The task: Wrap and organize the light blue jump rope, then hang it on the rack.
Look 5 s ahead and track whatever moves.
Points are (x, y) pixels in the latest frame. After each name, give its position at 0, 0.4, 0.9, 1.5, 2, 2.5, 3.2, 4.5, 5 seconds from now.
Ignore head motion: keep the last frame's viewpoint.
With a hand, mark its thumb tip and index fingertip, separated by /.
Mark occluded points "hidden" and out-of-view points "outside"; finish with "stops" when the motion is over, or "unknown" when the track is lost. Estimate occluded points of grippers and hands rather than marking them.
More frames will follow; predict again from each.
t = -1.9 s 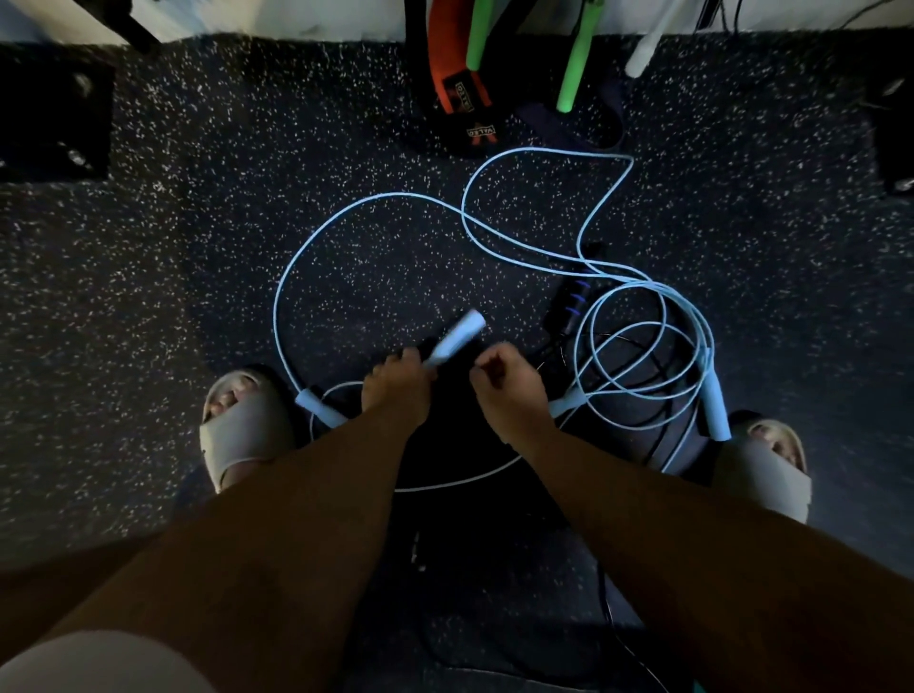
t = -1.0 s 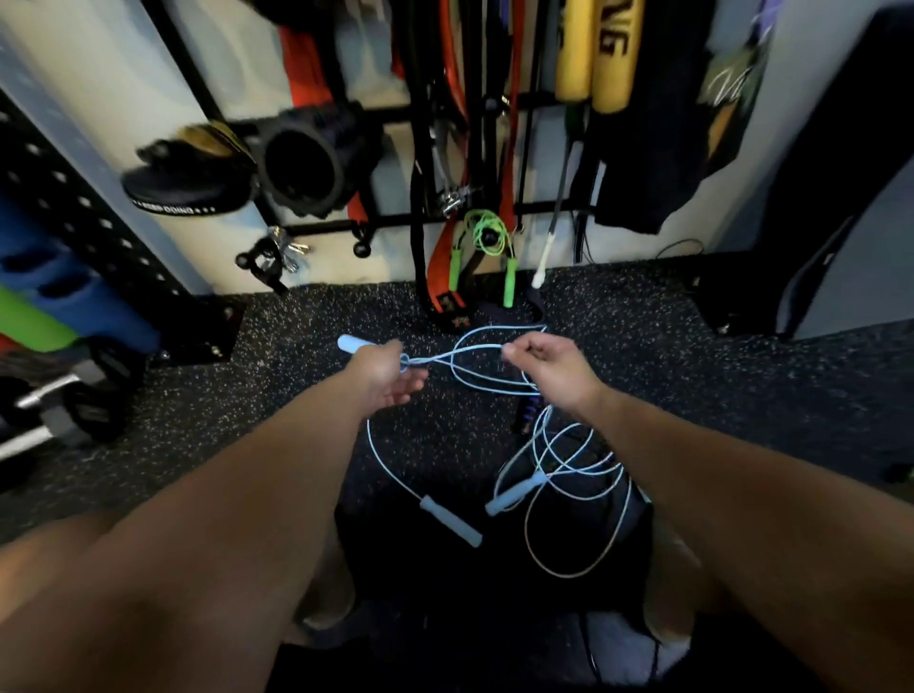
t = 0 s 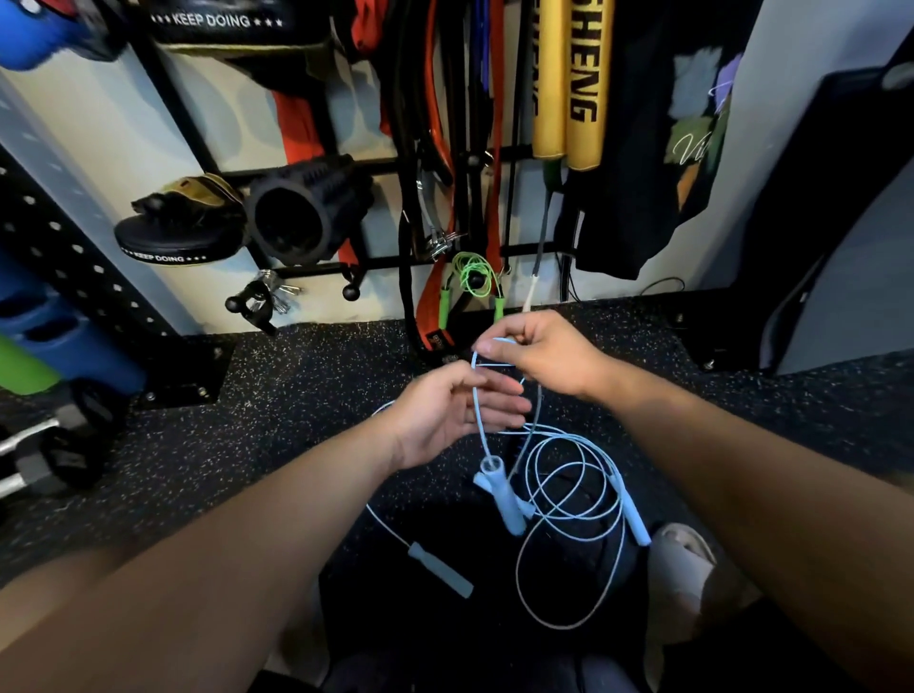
light blue jump rope: (478, 421) (463, 402) (437, 389) (471, 428) (444, 389) (442, 403) (445, 397) (454, 388) (416, 365)
left hand: (483, 378)/(521, 393) (463, 325)/(501, 316) (420, 310)/(447, 283) (485, 386)/(503, 417) (424, 302)/(463, 283) (447, 353)/(475, 355) (444, 323)/(468, 319) (443, 321)/(494, 337) (360, 262)/(437, 289)
right hand: (480, 346)/(477, 349) (491, 346)/(473, 352) (458, 386)/(476, 405) (477, 375)/(505, 364) (479, 382)/(484, 414) (460, 380)/(469, 385) (496, 383)/(497, 414) (501, 344)/(501, 373) (470, 406)/(474, 437)

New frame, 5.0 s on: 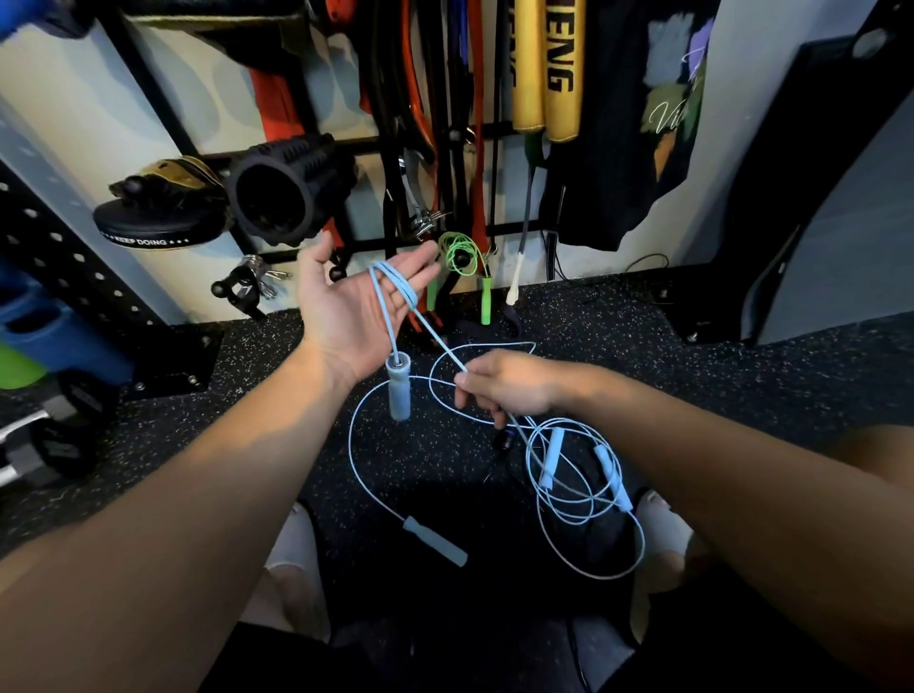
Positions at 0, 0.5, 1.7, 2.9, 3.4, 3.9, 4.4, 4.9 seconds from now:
light blue jump rope: (403, 336) (462, 378) (412, 339) (427, 318) (448, 348) (461, 353) (416, 301) (456, 341)
left hand: (342, 233)/(421, 261) (418, 279)/(507, 344) (348, 255)/(428, 294) (321, 242)/(451, 270) (420, 265)/(497, 325) (388, 242)/(486, 337) (313, 236)/(436, 264) (417, 266)/(500, 319)
right hand: (456, 375)/(462, 405) (456, 330)/(467, 347) (444, 361)/(456, 378) (468, 349)/(470, 378) (458, 355)/(481, 369) (486, 303)/(507, 337) (465, 367)/(468, 394) (451, 363)/(471, 361)

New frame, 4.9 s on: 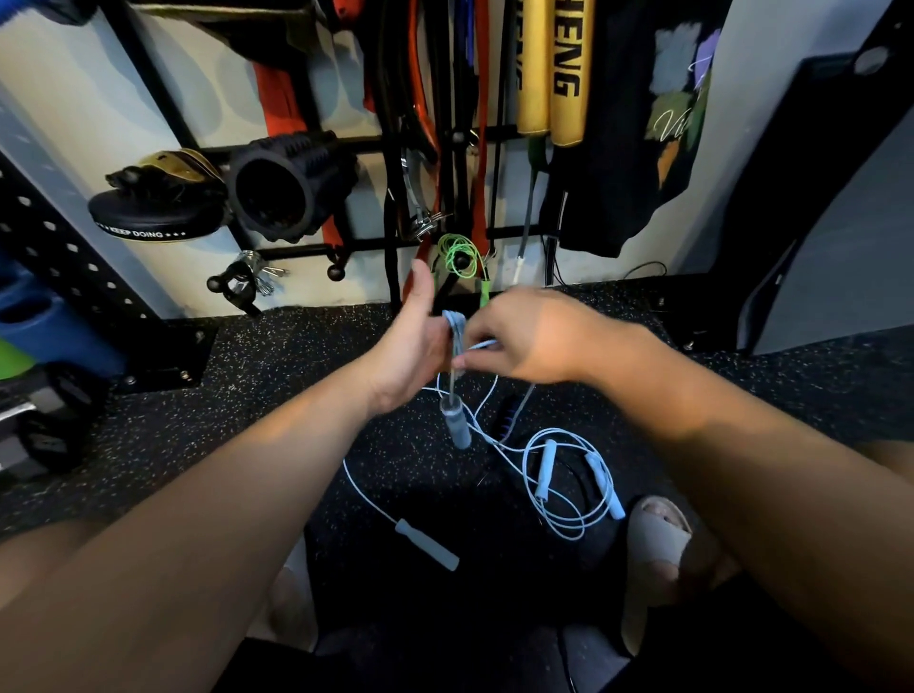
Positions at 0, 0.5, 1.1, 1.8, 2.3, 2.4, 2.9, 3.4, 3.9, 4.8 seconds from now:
light blue jump rope: (456, 343) (472, 363) (425, 312) (456, 386) (419, 299) (408, 298) (443, 380) (441, 318) (436, 333) (429, 313)
left hand: (418, 266)/(500, 322) (411, 248)/(489, 365) (351, 244)/(449, 278) (432, 264)/(474, 393) (304, 228)/(434, 258) (312, 232)/(427, 260) (428, 271)/(496, 378) (341, 230)/(471, 294) (419, 253)/(468, 325) (325, 225)/(444, 284)
right hand: (450, 364)/(470, 363) (490, 314)/(518, 341) (471, 363)/(481, 387) (466, 342)/(489, 350) (473, 379)/(472, 392) (466, 378)/(464, 392) (456, 349)/(478, 344) (475, 347)/(474, 368) (445, 364)/(447, 355) (475, 357)/(487, 385)

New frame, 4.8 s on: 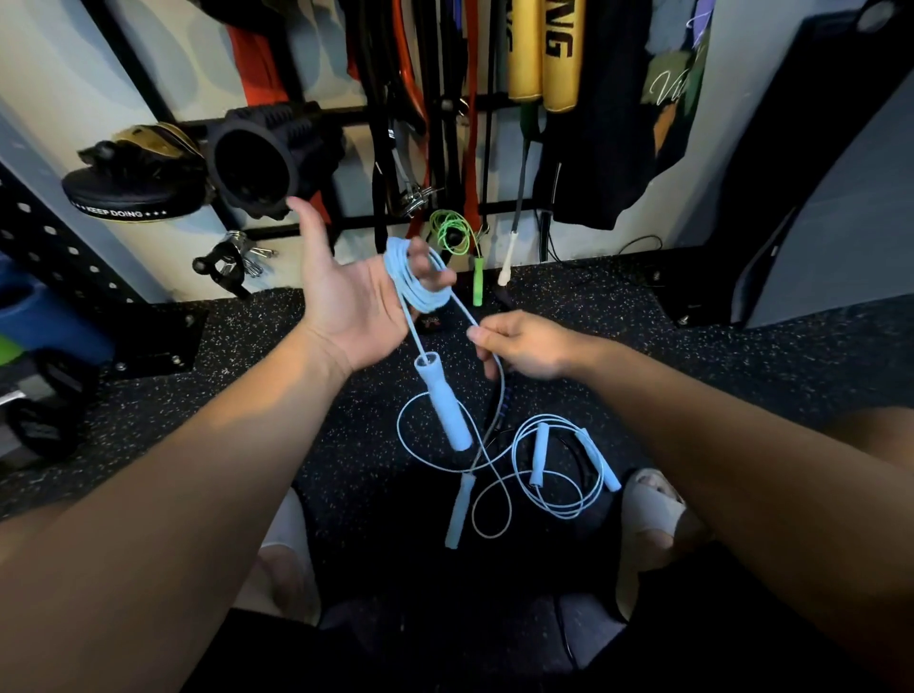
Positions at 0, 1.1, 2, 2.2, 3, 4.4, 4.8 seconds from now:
light blue jump rope: (420, 289) (446, 312) (441, 335) (452, 357) (438, 315) (465, 269) (461, 257)
left hand: (308, 197)/(434, 257) (349, 201)/(442, 308) (430, 240)/(475, 360) (432, 238)/(464, 368) (376, 212)/(430, 314) (451, 256)/(464, 253) (446, 247)/(457, 244)
right hand: (469, 333)/(481, 361) (486, 287)/(502, 317) (448, 340)/(468, 339) (455, 332)/(479, 324) (451, 291)/(452, 312) (473, 244)/(466, 245) (471, 237)/(471, 241)

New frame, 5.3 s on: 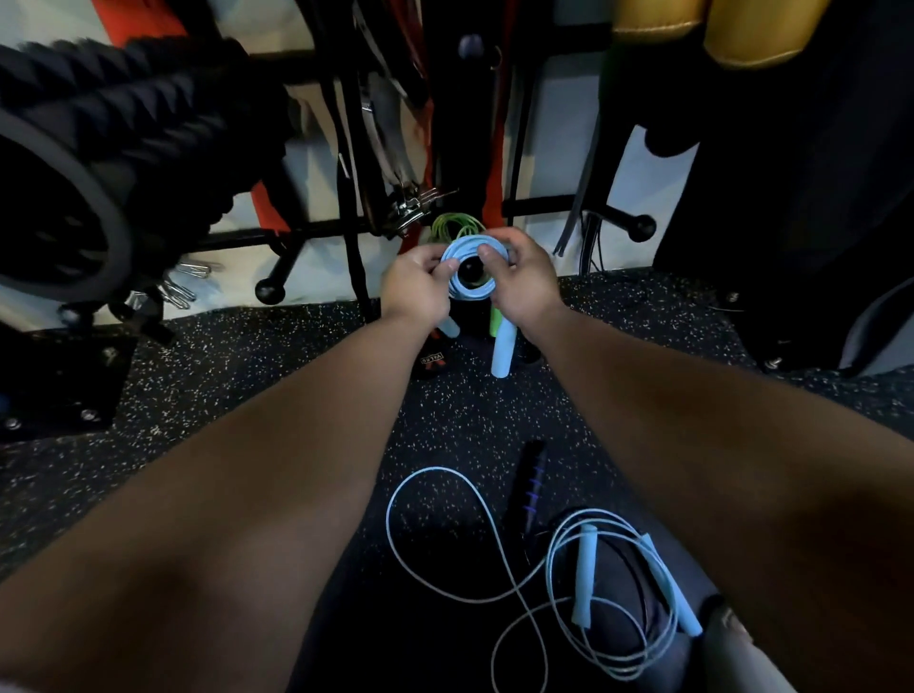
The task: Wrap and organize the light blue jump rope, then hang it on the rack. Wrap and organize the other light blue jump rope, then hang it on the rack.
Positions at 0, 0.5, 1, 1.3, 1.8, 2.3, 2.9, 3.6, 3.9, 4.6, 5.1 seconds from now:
light blue jump rope: (474, 267) (461, 251) (454, 240) (460, 239) (465, 259) stops
light blue jump rope: (576, 586) (576, 586) (576, 586) (576, 586) (576, 586) (576, 586) (576, 586) (566, 576) (562, 583) (552, 587) (537, 602)
left hand: (451, 258)/(450, 250) (444, 247)/(441, 241) (428, 240)/(415, 236) (442, 266)/(443, 256) (453, 378)/(455, 371) (496, 527)/(497, 527) (530, 638)/(526, 624) (538, 607)/(524, 570) (533, 597)/(523, 605) (517, 584)/(509, 584) (530, 567)/(523, 568)
right hand: (486, 247)/(482, 242) (473, 236)/(470, 226) (466, 225)/(469, 216) (474, 248)/(491, 229) (510, 353)/(513, 340) (538, 521)/(537, 512) (547, 653)/(543, 636) (564, 614)/(591, 581) (583, 605)/(595, 588) (622, 563)/(636, 556) (588, 575)/(588, 586)

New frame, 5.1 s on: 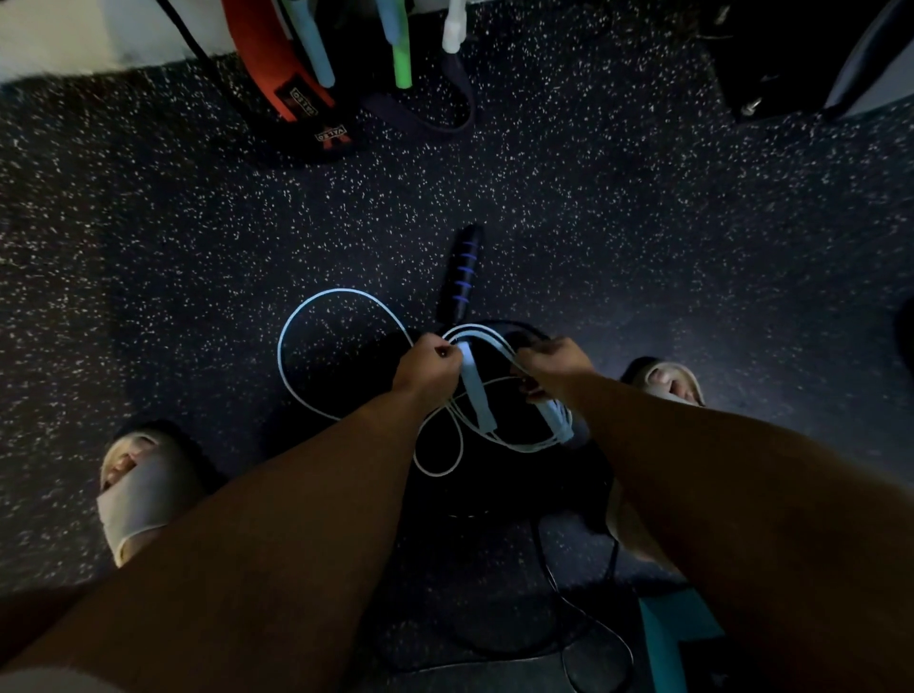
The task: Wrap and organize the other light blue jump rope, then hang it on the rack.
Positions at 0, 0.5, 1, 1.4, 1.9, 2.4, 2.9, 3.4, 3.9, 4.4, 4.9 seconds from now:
light blue jump rope: (474, 386) (472, 388) (470, 366) (451, 407) (402, 523) (371, 483) (384, 409) (338, 380) (381, 462) (313, 379) (320, 388)
left hand: (459, 352)/(453, 355) (458, 344)/(452, 357) (465, 272)/(466, 270) (412, 270)/(454, 230) unknown
right hand: (519, 353)/(519, 364) (523, 338)/(531, 335) (482, 220)/(485, 224) (520, 114)/(479, 148) unknown

